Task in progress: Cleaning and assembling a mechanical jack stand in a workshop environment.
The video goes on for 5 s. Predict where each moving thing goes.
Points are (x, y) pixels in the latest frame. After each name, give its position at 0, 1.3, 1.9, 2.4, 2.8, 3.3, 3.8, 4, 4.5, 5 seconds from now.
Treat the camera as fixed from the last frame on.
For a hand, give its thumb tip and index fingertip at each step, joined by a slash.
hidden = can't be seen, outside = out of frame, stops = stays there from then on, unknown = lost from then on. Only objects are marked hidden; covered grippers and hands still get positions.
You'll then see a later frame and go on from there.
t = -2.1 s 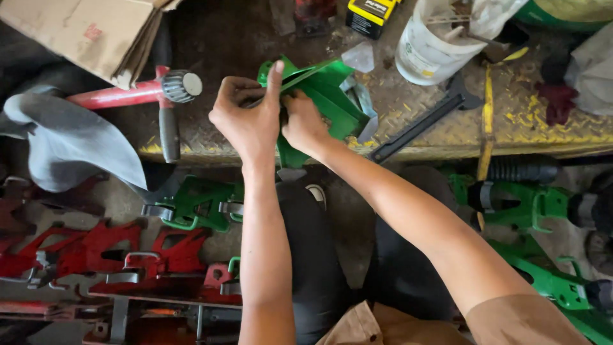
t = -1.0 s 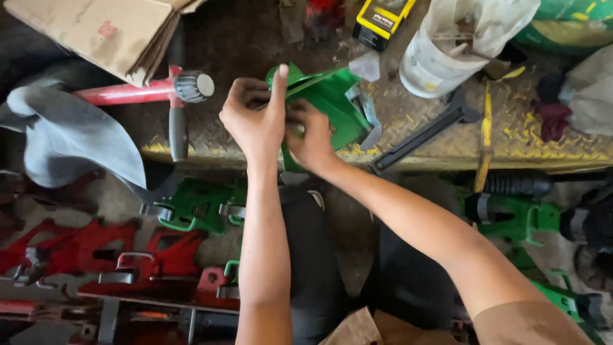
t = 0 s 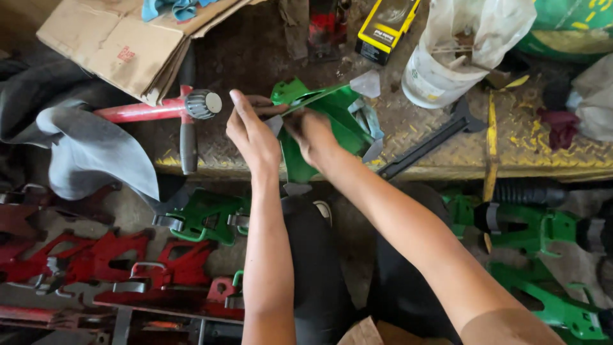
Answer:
small blue-grey wiping rag: hidden (298, 106) (350, 125) (342, 154) (333, 166) (323, 179) hidden hidden hidden (311, 142)
left hand: (233, 95)/(269, 105) (250, 89)/(269, 92) (316, 133)/(312, 111) (300, 140)/(303, 120) (299, 147)/(303, 125) (306, 147)/(311, 124) (319, 162)/(317, 125) (319, 163)/(316, 125) (310, 169)/(310, 132) (316, 171)/(286, 125)
right hand: (294, 114)/(289, 110) (293, 106)/(294, 105) (347, 129)/(358, 114) (344, 154)/(342, 142) (298, 140)/(295, 134) (327, 187)/(319, 177) (348, 148)/(349, 141) (319, 135)/(321, 127) (348, 167)/(353, 167) (331, 141)/(317, 135)

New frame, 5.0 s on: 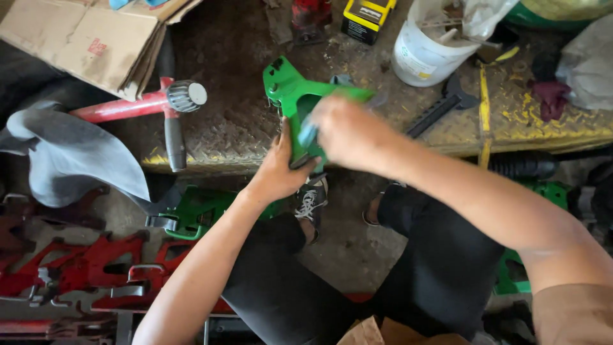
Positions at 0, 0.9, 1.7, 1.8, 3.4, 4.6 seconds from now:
green jack stand base: (305, 105) (310, 118) (312, 101) (308, 96) (301, 100) (303, 98)
small blue-grey wiping rag: (308, 132) (334, 83) (338, 62) (335, 52) hidden (328, 130)
left hand: (315, 161)/(280, 116) (301, 96)/(294, 114) (306, 73)/(261, 67) (301, 70)/(255, 60) (270, 74)/(235, 85) (275, 71)/(240, 81)
right hand: (330, 129)/(315, 124) (322, 99)/(330, 106) (315, 69)/(322, 58) (310, 68)/(318, 56) (323, 118)/(313, 103) (346, 150)/(349, 141)

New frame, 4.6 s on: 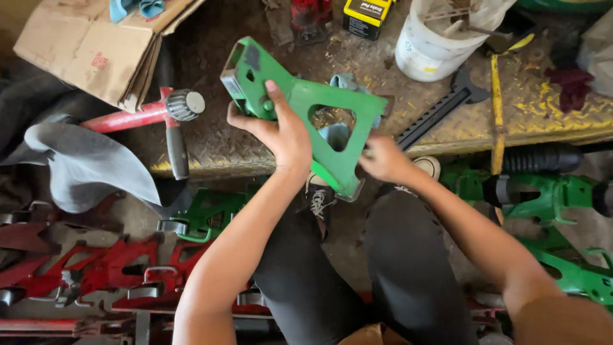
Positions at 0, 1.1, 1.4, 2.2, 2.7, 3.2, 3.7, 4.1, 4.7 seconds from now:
green jack stand base: (305, 110) (287, 112) (292, 119) (293, 115) (294, 108) (317, 89) (322, 102) (317, 120) (313, 108)
small blue-grey wiping rag: (335, 136) (337, 167) (332, 133) (386, 98) (385, 67) (398, 53) (348, 74) (328, 99) (341, 72)
left hand: (274, 84)/(239, 94) (243, 89)/(227, 100) (247, 94)/(228, 102) (286, 100)/(228, 103) (246, 79)/(221, 80) (293, 62)/(256, 64) (310, 77)/(269, 68) (317, 101)/(270, 77) (323, 111)/(277, 76)
right hand: (354, 157)/(357, 147) (360, 192)/(346, 189) (365, 165)/(352, 160) (387, 108)/(384, 100) (382, 79)/(377, 71) (395, 67)/(389, 50) (346, 95)/(347, 72) (324, 108)/(325, 95) (342, 77)/(340, 59)

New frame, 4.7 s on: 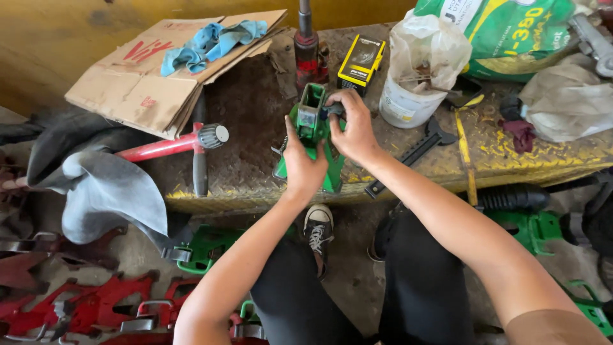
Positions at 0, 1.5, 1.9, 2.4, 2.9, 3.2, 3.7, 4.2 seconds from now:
green jack stand base: (311, 139) (314, 134) (318, 137) (317, 137) (330, 129) (335, 127) (340, 135) (330, 130)
black toothed ratchet bar with saddle: (412, 157) (412, 157) (412, 157) (412, 157) (412, 157) (410, 173) (409, 175) (423, 187)
small blue-grey wiping rag: (333, 111) (335, 115) (335, 106) (336, 126) (360, 149) (430, 184) (427, 177) hidden
left hand: (319, 142)/(285, 114) (299, 127)/(299, 122) (305, 123)/(312, 125) (297, 108)/(319, 119) (322, 104)/(331, 112) (320, 103)/(326, 111) (330, 122)/(326, 119) (346, 183)/(307, 144)
right hand: (334, 115)/(333, 102) (332, 114)/(337, 109) (333, 104)/(332, 94) (335, 128)/(327, 114) (367, 156)/(360, 144) (416, 152)/(437, 167) (417, 152)/(435, 165) (422, 204)/(436, 180)

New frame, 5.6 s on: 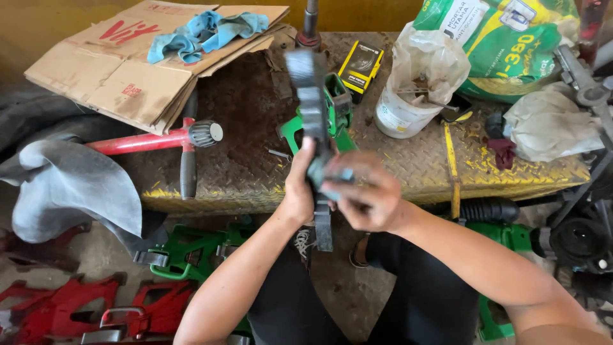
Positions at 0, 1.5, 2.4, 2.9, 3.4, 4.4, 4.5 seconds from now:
green jack stand base: (330, 120) (330, 120) (330, 120) (330, 120) (316, 140) (302, 141) (302, 139)
black toothed ratchet bar with saddle: (316, 144) (280, 108) (289, 129) (357, 136) (337, 102) (297, 32) (297, 30)
small blue-grey wiping rag: (330, 180) hidden (380, 159) stops
left hand: (294, 139)/(333, 151) (283, 124)/(295, 127) (285, 127)/(303, 132) (323, 149)/(332, 133) (292, 114)/(286, 107) (319, 120)/(289, 90) (319, 120)/(285, 89)
right hand: (333, 191)/(324, 184) (332, 241)/(332, 239) (344, 136)/(352, 101) (350, 84)/(360, 64) unknown

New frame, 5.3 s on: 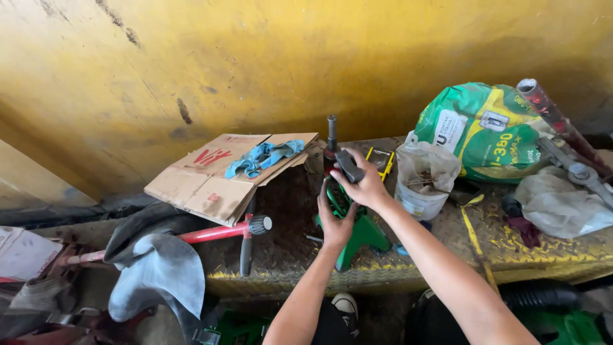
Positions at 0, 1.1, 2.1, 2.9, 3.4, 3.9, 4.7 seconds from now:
green jack stand base: (352, 225) (345, 223) (355, 214) outside outside outside outside
black toothed ratchet bar with saddle: (347, 174) (350, 183) (367, 192) outside outside outside outside
left hand: (358, 202)/(327, 180) (347, 210)/(326, 186) (394, 209)/(362, 180) outside outside outside outside
right hand: (333, 173)/(341, 150) (347, 216)/(355, 185) (360, 229)/(370, 190) outside outside outside outside

